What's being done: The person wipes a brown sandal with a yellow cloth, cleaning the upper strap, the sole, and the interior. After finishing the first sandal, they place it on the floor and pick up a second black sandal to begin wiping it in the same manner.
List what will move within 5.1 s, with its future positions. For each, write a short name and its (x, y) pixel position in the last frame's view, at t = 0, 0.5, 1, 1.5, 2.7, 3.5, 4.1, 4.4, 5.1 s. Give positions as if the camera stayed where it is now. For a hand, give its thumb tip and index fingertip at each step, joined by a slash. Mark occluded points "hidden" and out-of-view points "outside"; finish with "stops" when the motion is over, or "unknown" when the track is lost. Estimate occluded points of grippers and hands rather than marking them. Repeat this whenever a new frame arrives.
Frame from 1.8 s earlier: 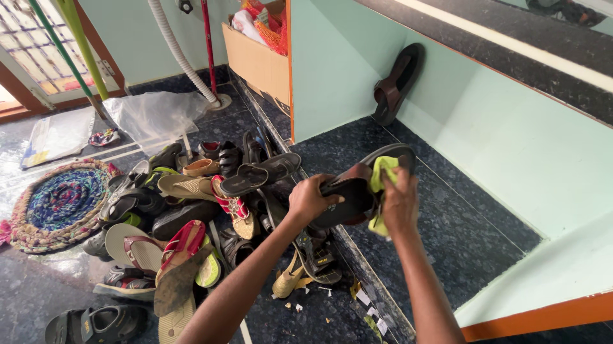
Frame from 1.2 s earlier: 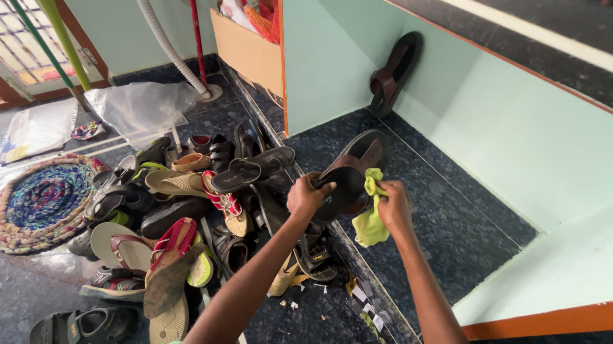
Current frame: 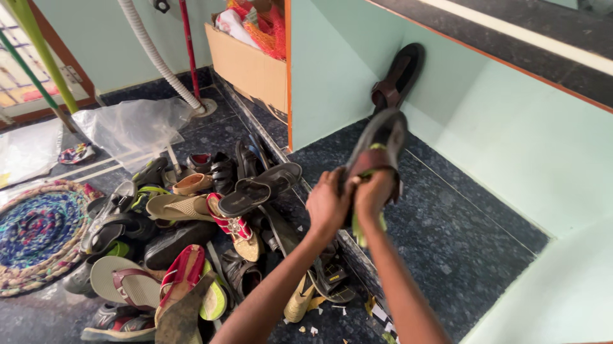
brown sandal: (375, 158) (366, 151) (389, 170) (398, 180) (393, 180) (366, 174) (362, 181) (356, 192) (383, 206)
yellow cloth: (364, 205) (339, 201) (426, 184) (414, 212) (384, 214) (442, 192) (401, 208) (394, 235) (439, 217)
left hand: (355, 180)/(343, 170) (348, 152)/(336, 156) (370, 178)/(372, 151) (381, 186)/(387, 152) (369, 171)/(379, 145) (338, 162)/(342, 140) (347, 169)/(353, 144) (345, 187)/(355, 158) (374, 186)/(395, 137)
right hand: (369, 176)/(370, 169) (346, 197)/(349, 179) (441, 177)/(429, 177) (414, 173)/(428, 158) (383, 161)/(392, 148) (450, 165)/(465, 142) (368, 200)/(377, 178) (358, 227)/(363, 214) (407, 199)/(410, 190)

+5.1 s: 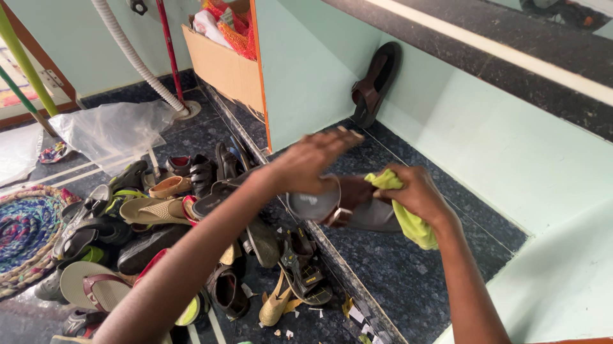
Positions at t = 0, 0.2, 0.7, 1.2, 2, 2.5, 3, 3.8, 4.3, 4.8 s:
brown sandal: (352, 203) (356, 216) (376, 197) (371, 197) (371, 192) (354, 187) (361, 191) (353, 197) (338, 198) (339, 203)
yellow cloth: (407, 212) (406, 212) (454, 174) (390, 212) (390, 202) (376, 171) (400, 216) (375, 166) (366, 198) (374, 192)
left hand: (341, 183)/(357, 133) (370, 218)/(380, 158) (379, 180)/(375, 167) (375, 173)/(371, 166) (361, 172)/(359, 166) (361, 164)/(371, 165) (328, 146)/(366, 162) (325, 147)/(358, 165) (318, 154)/(346, 170) (355, 189)/(351, 188)
right hand: (375, 195)/(379, 185) (373, 200)/(377, 186) (456, 143)/(468, 139) (389, 168)/(392, 170) (376, 180)/(384, 175) (365, 177)/(375, 149) (351, 184)/(355, 157) (377, 167)/(377, 162) (334, 200)/(331, 186) (381, 174)/(377, 159)

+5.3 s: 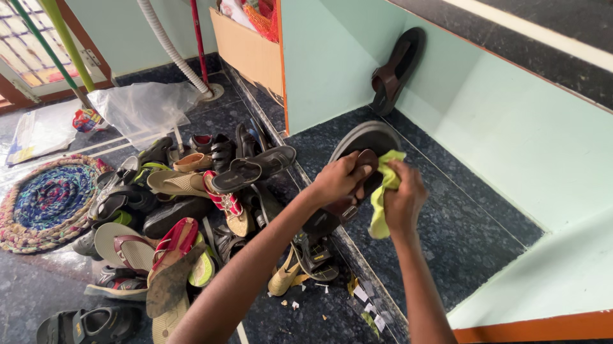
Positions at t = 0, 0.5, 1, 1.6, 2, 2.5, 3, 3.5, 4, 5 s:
brown sandal: (354, 179) (353, 188) (357, 175) (354, 174) (331, 200) (346, 212) (359, 200) (359, 200) (334, 177) (366, 189)
yellow cloth: (384, 191) (372, 198) (370, 188) (355, 205) (425, 171) (370, 154) (384, 147) (377, 142) (385, 204) (406, 162)
left hand: (368, 168)/(363, 159) (356, 185)/(355, 182) (368, 148)/(361, 158) (377, 160)/(358, 152) (350, 180)/(334, 173) (367, 176)/(359, 167) (356, 153)/(353, 146) (355, 142)/(353, 130) (311, 121)/(313, 124) (358, 145)/(349, 146)
right hand: (393, 173)/(391, 161) (369, 175)/(353, 152) (363, 191)/(368, 186) (358, 195)/(363, 187) (436, 167)/(433, 168) (382, 164)/(375, 136) (403, 156)/(406, 138) (399, 145)/(398, 127) (389, 196)/(382, 190) (432, 169)/(430, 162)

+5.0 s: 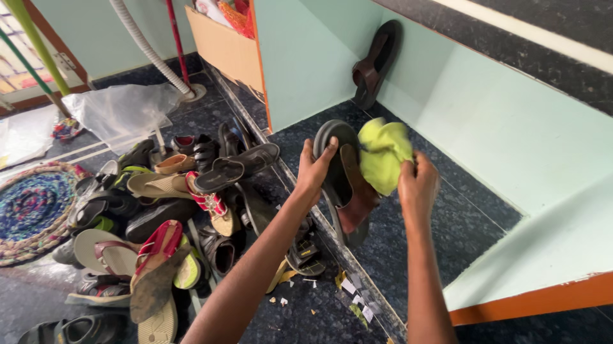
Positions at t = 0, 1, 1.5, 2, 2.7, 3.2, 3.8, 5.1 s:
brown sandal: (345, 183) (335, 150) (323, 165) (311, 172) (339, 169) (343, 163) (317, 154) (334, 168)
yellow cloth: (383, 155) (346, 169) (336, 194) (392, 198) (339, 211) (367, 140) (334, 183) (383, 191)
left hand: (334, 139)/(327, 141) (328, 148)/(321, 146) (318, 145)/(313, 146) (275, 129)/(282, 130) (325, 158)/(344, 168) (329, 148)/(333, 145) (311, 136)/(302, 128) (314, 137)/(334, 143)
right hand: (408, 160)/(407, 154) (341, 184)/(341, 154) (342, 192)/(332, 187) (407, 189)/(399, 188) (347, 206)/(342, 192) (338, 167)/(343, 156) (334, 204)/(325, 189) (391, 205)/(387, 204)

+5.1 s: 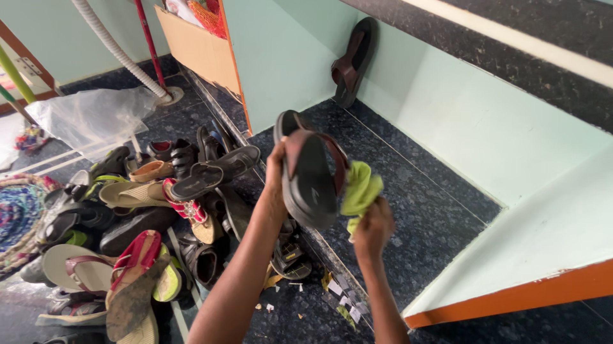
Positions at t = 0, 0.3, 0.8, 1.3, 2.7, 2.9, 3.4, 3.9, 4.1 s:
brown sandal: (308, 170) (307, 181) (337, 190) (358, 182) (356, 176) (353, 176) (356, 172) (354, 166) (355, 161)
yellow cloth: (359, 191) (343, 197) (333, 217) (334, 232) (393, 197) (403, 183) (374, 202) (351, 221) (348, 208)
left hand: (285, 140)/(307, 145) (301, 152)/(315, 162) (332, 182)/(317, 164) (360, 188)/(351, 154) (348, 178)/(353, 153) (346, 178)/(350, 154) (348, 178)/(351, 154) (350, 172)/(345, 149) (353, 170)/(344, 151)
right hand: (367, 204)/(363, 204) (341, 222)/(336, 208) (324, 216)/(330, 208) (324, 212)/(335, 207) (372, 201)/(368, 193) (401, 191)/(400, 179) (362, 212)/(360, 204) (350, 203)/(350, 196) (357, 189)/(360, 176)

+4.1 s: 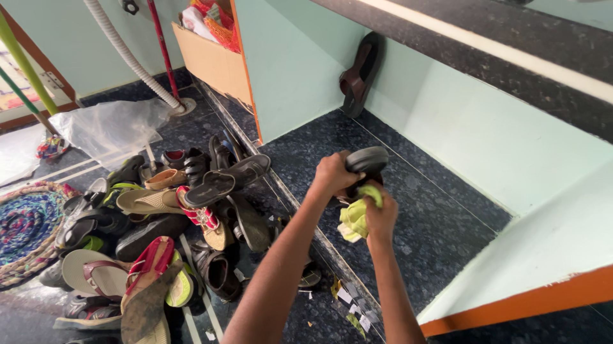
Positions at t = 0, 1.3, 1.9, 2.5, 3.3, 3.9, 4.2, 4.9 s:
brown sandal: (364, 169) (355, 172) (366, 185) (303, 183) (279, 199) (274, 200) (271, 201) (274, 209)
yellow cloth: (357, 215) (388, 170) (388, 178) (324, 202) (274, 192) (329, 193) (294, 193) (326, 205)
left hand: (362, 178)/(353, 159) (355, 181)/(346, 161) (361, 192)/(364, 169) (308, 182)/(268, 161) (258, 195)/(231, 204) (254, 196)/(227, 205) (248, 193)/(227, 204) (279, 210)/(261, 218)
right hand: (366, 196)/(368, 183) (374, 186)/(373, 169) (392, 187)/(392, 165) (334, 205)/(331, 185) (275, 212)/(266, 193) (330, 208)/(324, 190) (289, 212)/(283, 196) (331, 207)/(326, 194)

